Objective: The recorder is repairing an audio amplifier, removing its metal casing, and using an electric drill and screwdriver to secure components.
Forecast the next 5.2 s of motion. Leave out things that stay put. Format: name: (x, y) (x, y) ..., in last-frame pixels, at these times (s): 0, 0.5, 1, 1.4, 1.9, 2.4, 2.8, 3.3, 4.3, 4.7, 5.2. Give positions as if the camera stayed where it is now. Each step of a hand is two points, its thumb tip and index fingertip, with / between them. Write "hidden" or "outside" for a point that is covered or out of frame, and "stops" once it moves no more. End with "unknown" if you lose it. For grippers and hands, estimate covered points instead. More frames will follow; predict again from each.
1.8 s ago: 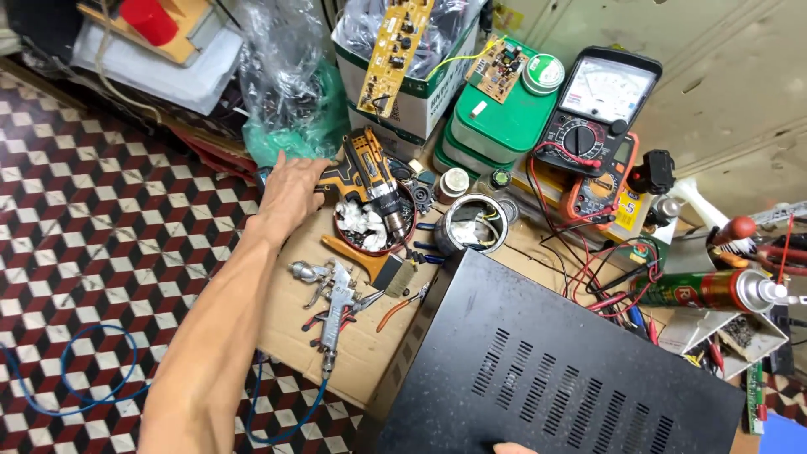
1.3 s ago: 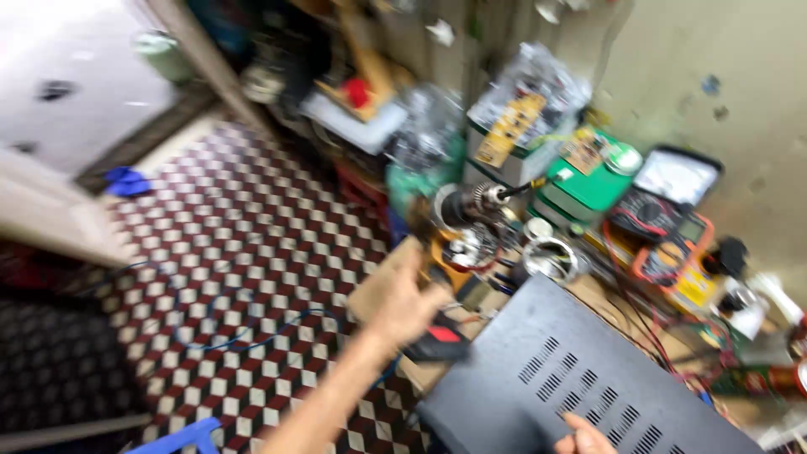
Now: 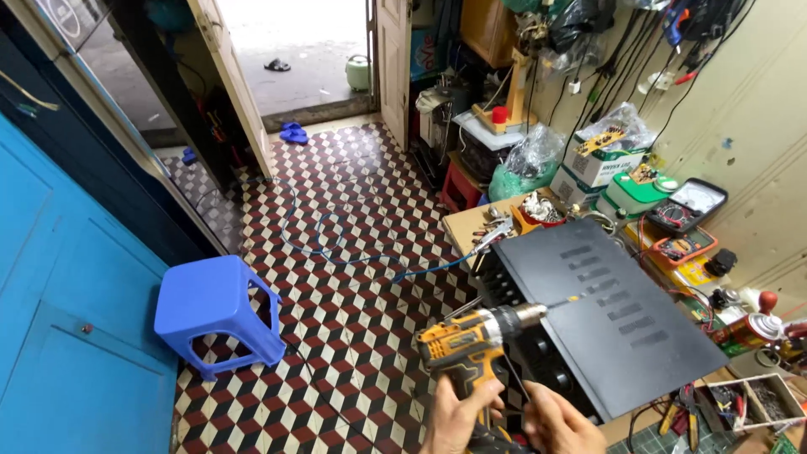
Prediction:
yellow and black cordless drill: (469, 351) (377, 387) (409, 431) outside outside outside outside outside outside outside outside
left hand: (497, 390)/(484, 374) (407, 420)/(405, 393) outside/(420, 436) outside outside outside outside outside outside outside outside
right hand: (540, 397)/(530, 392) (438, 398)/(440, 417) (429, 436)/(416, 443) outside outside outside outside outside outside outside outside

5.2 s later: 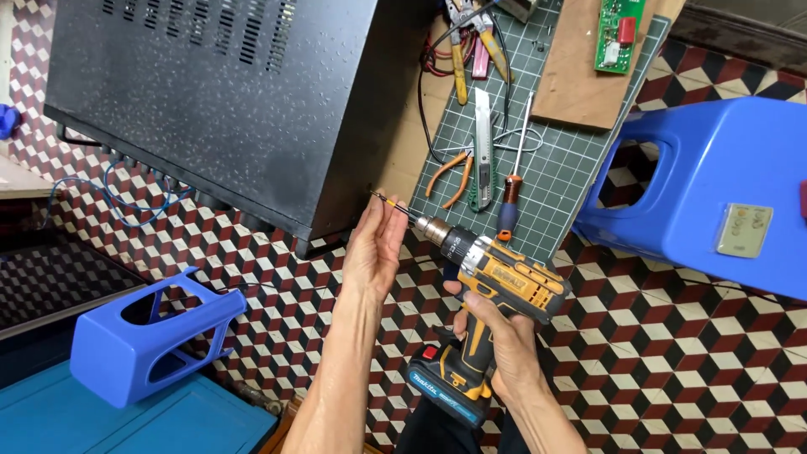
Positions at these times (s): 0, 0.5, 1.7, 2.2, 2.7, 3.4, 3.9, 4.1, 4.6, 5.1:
yellow and black cordless drill: (498, 290) (490, 284) (495, 278) (493, 280) (495, 279) (474, 223) (465, 232) (457, 249) (461, 253) (470, 271)
left hand: (373, 204)/(384, 192) (371, 201)/(380, 191) (353, 227)/(327, 235) (353, 232)/(331, 239) (352, 238)/(329, 239) (378, 0)/outside outside outside (380, 172)/(383, 176) (376, 169)/(385, 170)
right hand: (470, 296)/(463, 279) (463, 293)/(459, 274) (464, 293)/(453, 284) (466, 290)/(460, 282) (466, 291)/(456, 279) (450, 227)/(437, 227) (441, 235)/(434, 234) (432, 249)/(426, 242) (434, 253)/(429, 246) (440, 267)/(438, 263)

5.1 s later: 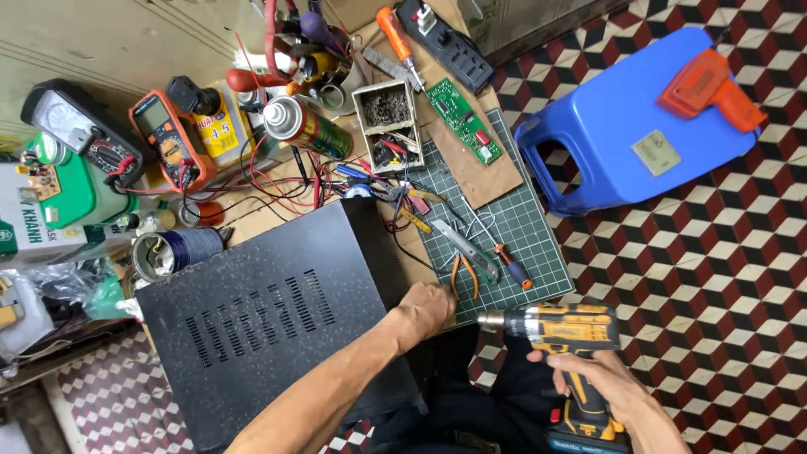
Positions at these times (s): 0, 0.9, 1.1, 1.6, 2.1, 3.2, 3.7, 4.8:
yellow and black cordless drill: (570, 340) (501, 224) (502, 224) (507, 227) (507, 226) (510, 225) (509, 216) (506, 209)
left hand: (434, 319)/(439, 314) (376, 208)/(388, 212) (368, 196)/(361, 201) (366, 203)/(374, 198) (369, 201)/(375, 198) (376, 201)/(378, 203) (379, 207)/(381, 204) (374, 206)/(374, 209)
right hand: (550, 358)/(541, 352) (486, 244)/(476, 241) (486, 242)/(477, 239) (490, 244)/(480, 245) (490, 244)/(480, 243) (495, 243)/(483, 245) (494, 234)/(484, 238) (487, 229)/(489, 241)

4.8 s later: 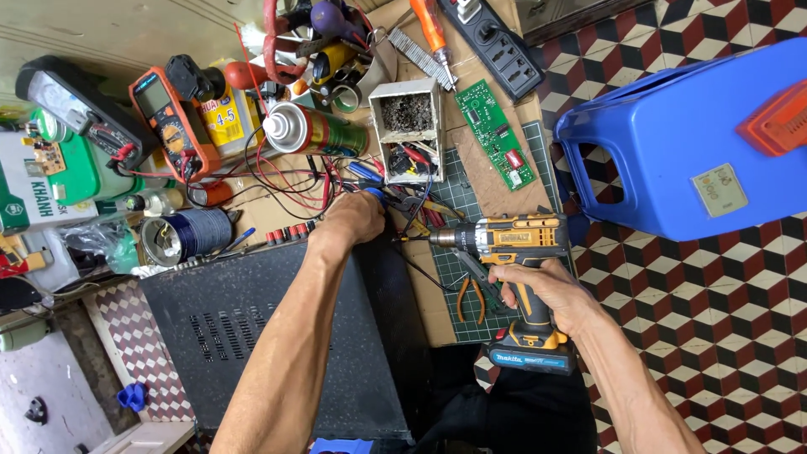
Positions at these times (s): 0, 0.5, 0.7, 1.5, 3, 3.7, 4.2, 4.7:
yellow and black cordless drill: (520, 252) (519, 285) (552, 302) (517, 269) (515, 263) (517, 259) (519, 253) (609, 324)
left hand: (376, 216)/(376, 216) (380, 218)/(376, 218) (379, 221)/(375, 221) (378, 228)/(381, 224) (392, 228)/(395, 223) (392, 227)/(396, 222) (390, 229)/(395, 222) (397, 223)/(394, 222)
right hand: (496, 273)/(496, 282) (498, 308)/(493, 297) (527, 325)/(517, 310) (491, 291)/(483, 285) (495, 286)/(488, 281) (495, 282)/(487, 278) (499, 276)/(488, 278) (578, 339)/(564, 323)

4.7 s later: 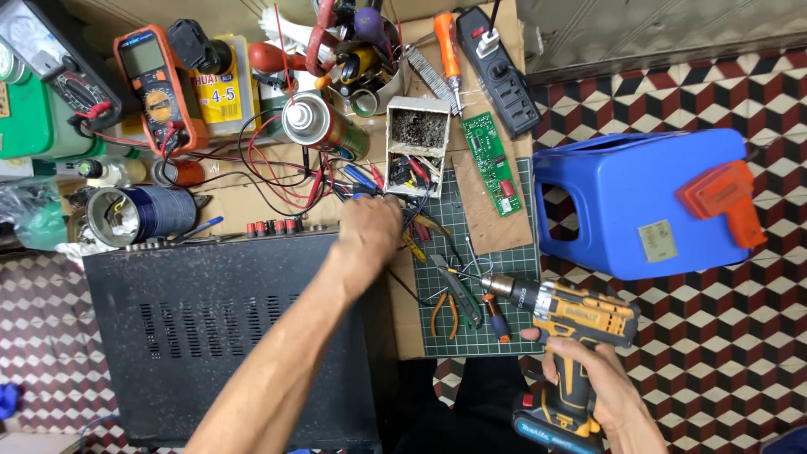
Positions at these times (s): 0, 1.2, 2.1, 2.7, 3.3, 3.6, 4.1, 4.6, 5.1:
yellow and black cordless drill: (577, 328) (681, 294) (660, 270) (649, 343) (638, 435) (649, 452) (652, 443) (598, 443) (566, 453)
left hand: (387, 218)/(383, 217) (459, 215)/(448, 206) (456, 219)/(449, 214) (465, 379)/(463, 353) outside/(456, 420) outside/(463, 438) outside/(461, 436) (428, 439)/(427, 413) (414, 433)/(410, 408)
right hand: (551, 340)/(536, 326) (658, 318)/(645, 284) (642, 299)/(619, 268) (625, 375)/(599, 343) outside/(591, 447) outside outside/(610, 435) outside outside

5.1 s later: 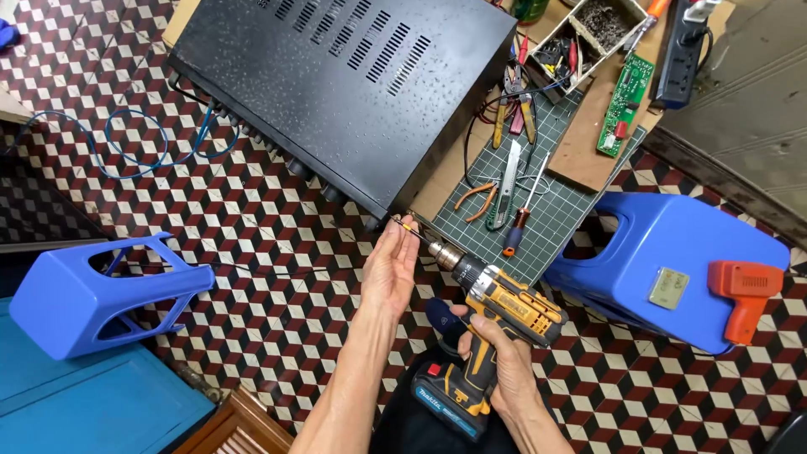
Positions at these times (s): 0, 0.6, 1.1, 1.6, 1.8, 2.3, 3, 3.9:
yellow and black cordless drill: (502, 315) (497, 320) (507, 306) (511, 305) (511, 305) (514, 302) (513, 299) (509, 297)
left hand: (393, 226)/(399, 218) (395, 231)/(398, 219) (383, 232)/(369, 186) (393, 219)/(388, 160) stops
right hand: (474, 319)/(460, 311) (472, 321)/(466, 306) (482, 312)/(470, 299) (480, 315)/(468, 304) (481, 314)/(472, 300) (488, 307)/(477, 296) (485, 306)/(474, 293) (476, 300)/(471, 287)

